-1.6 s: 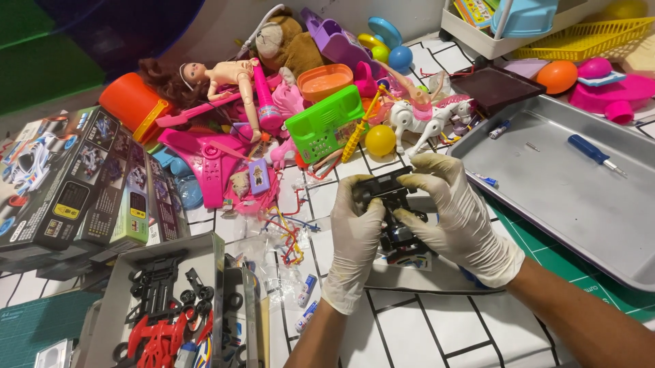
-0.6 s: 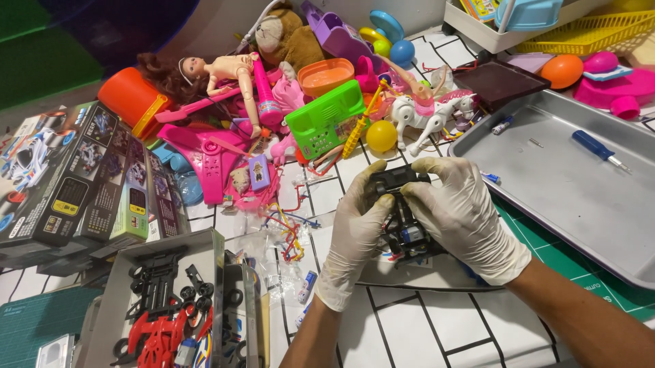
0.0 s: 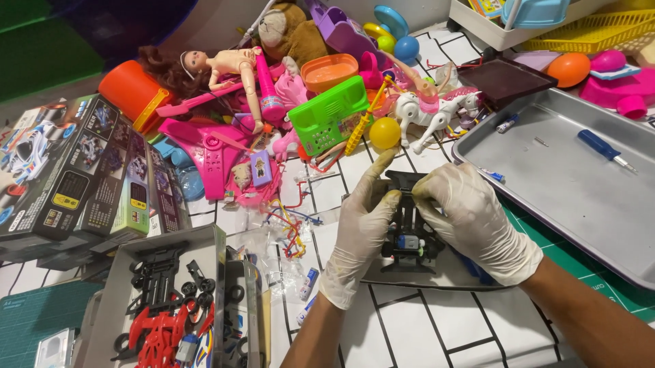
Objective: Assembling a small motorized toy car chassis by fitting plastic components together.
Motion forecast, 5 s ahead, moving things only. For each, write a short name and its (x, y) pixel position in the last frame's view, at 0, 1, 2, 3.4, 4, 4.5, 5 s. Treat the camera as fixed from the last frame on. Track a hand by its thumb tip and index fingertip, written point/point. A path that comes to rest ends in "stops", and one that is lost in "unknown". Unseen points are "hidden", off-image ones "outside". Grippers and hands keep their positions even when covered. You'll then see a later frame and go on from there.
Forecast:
left hand: (401, 193)/(390, 157) (398, 199)/(403, 179) (392, 196)/(393, 177) (398, 199)/(357, 148) (399, 197)/(371, 153) (398, 198)/(393, 172) (403, 200)/(397, 179)
right hand: (420, 194)/(417, 198) (417, 189)/(416, 186) (414, 189)/(411, 190) (415, 187)/(437, 151) (409, 193)/(414, 157) (407, 194)/(410, 166) (412, 196)/(413, 169)

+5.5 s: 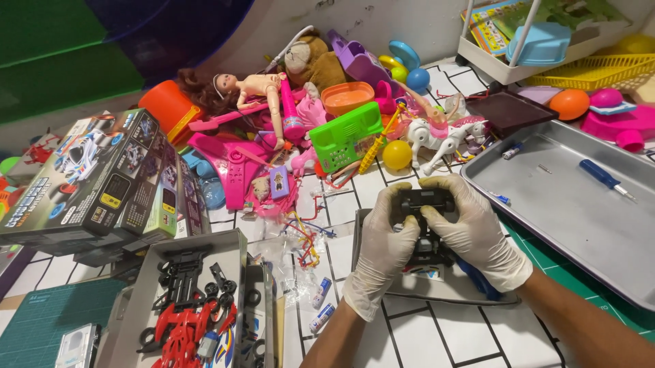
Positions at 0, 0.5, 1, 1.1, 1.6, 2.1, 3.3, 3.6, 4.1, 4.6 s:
black toy car chassis: (425, 227) (422, 230) (425, 230) (423, 229) (375, 212) (373, 216) (353, 199) (355, 199) (380, 209) (376, 210)
left hand: (409, 220)/(407, 186) (410, 219)/(408, 194) (409, 220)/(412, 203) (408, 216)/(408, 199) (357, 201)/(349, 182) (354, 201)/(350, 185) (335, 189)/(324, 174) (337, 189)/(326, 174) (366, 194)/(351, 171) (365, 187)/(351, 167)
right hand: (424, 209)/(425, 184) (420, 212)/(421, 187) (422, 214)/(422, 191) (419, 212)/(420, 188) (442, 235)/(442, 228) (435, 225)/(440, 223) (416, 245)/(418, 237) (414, 245)/(419, 240) (418, 237)/(419, 230) (428, 211)/(428, 205)

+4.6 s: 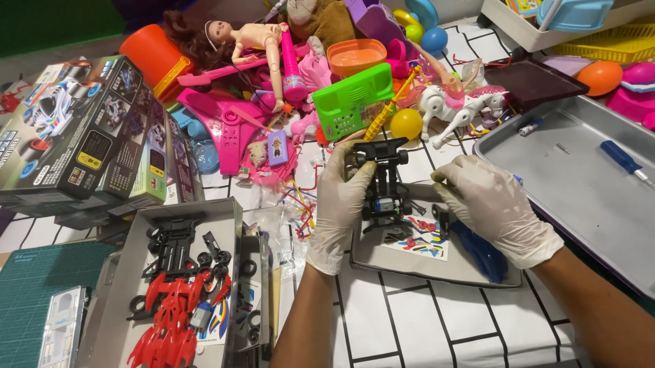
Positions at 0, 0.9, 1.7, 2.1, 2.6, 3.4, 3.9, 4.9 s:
black toy car chassis: (385, 184) (373, 174) (372, 174) (317, 163) (317, 160) (337, 163) (343, 161) (398, 188)
left hand: (375, 158)/(361, 135) (362, 158)/(348, 142) (359, 158)/(344, 141) (290, 146)/(270, 139) (288, 148)/(266, 143) (317, 147)/(297, 137) (327, 148)/(304, 134) (385, 167)/(373, 147)
right hand: (439, 188)/(440, 181) (422, 222)/(426, 213) (426, 213)/(431, 208) (428, 205)/(430, 199) (426, 224)/(425, 220) (368, 208)/(369, 206) (404, 183)/(397, 178) (411, 157)/(413, 149)

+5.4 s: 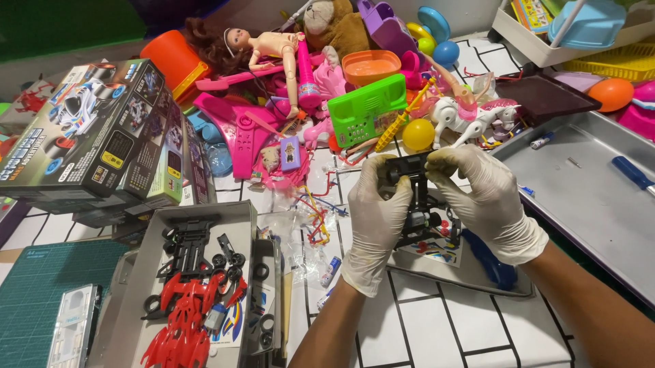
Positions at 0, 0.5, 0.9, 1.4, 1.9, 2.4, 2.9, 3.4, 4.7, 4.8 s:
right hand: (425, 168)/(426, 159) (422, 174)/(422, 171) (428, 174)/(423, 177) (436, 180)/(418, 177) (423, 178)/(432, 164) (424, 173)/(427, 159) (426, 172)/(427, 173) (430, 171)/(428, 171) (432, 174)/(429, 175) (427, 178)/(427, 178)

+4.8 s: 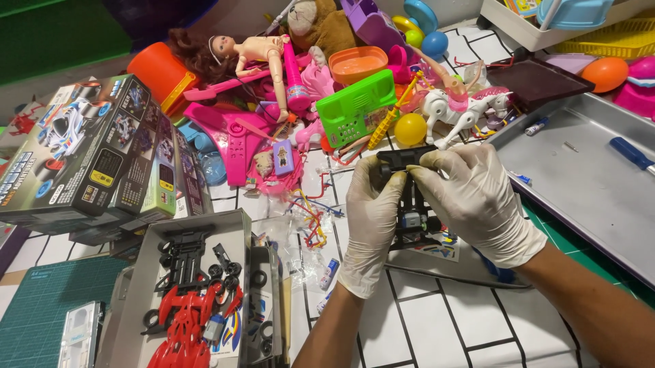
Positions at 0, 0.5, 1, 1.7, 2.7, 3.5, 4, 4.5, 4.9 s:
right hand: (417, 174)/(417, 174) (423, 172)/(422, 156) (417, 171)/(419, 148) (412, 174)/(412, 156) (413, 174)/(409, 165) stops

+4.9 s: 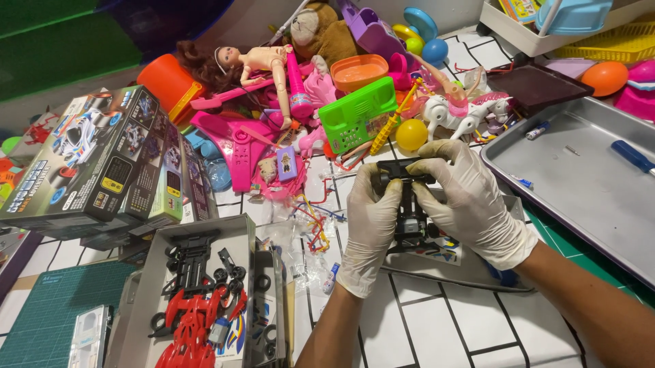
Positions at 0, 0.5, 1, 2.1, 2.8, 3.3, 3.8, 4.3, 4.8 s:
black toy car chassis: (407, 206) (407, 205) (412, 206) (407, 208) (406, 208) (405, 207) (406, 206) (393, 196) (366, 185)
left hand: (401, 182)/(392, 170) (398, 183)/(389, 171) (403, 184)/(392, 171) (402, 186)/(395, 171) (398, 188)/(396, 171) (395, 187)/(395, 173) (396, 186)/(394, 173) (379, 170)/(375, 162) (349, 170)/(340, 162)
right hand: (416, 182)/(411, 171) (419, 176)/(414, 159) (419, 180)/(417, 160) (415, 181)/(411, 167) (414, 182)/(412, 169) (413, 183)/(409, 172) (414, 183)/(411, 172) (424, 167)/(424, 147) (433, 230)/(440, 223)

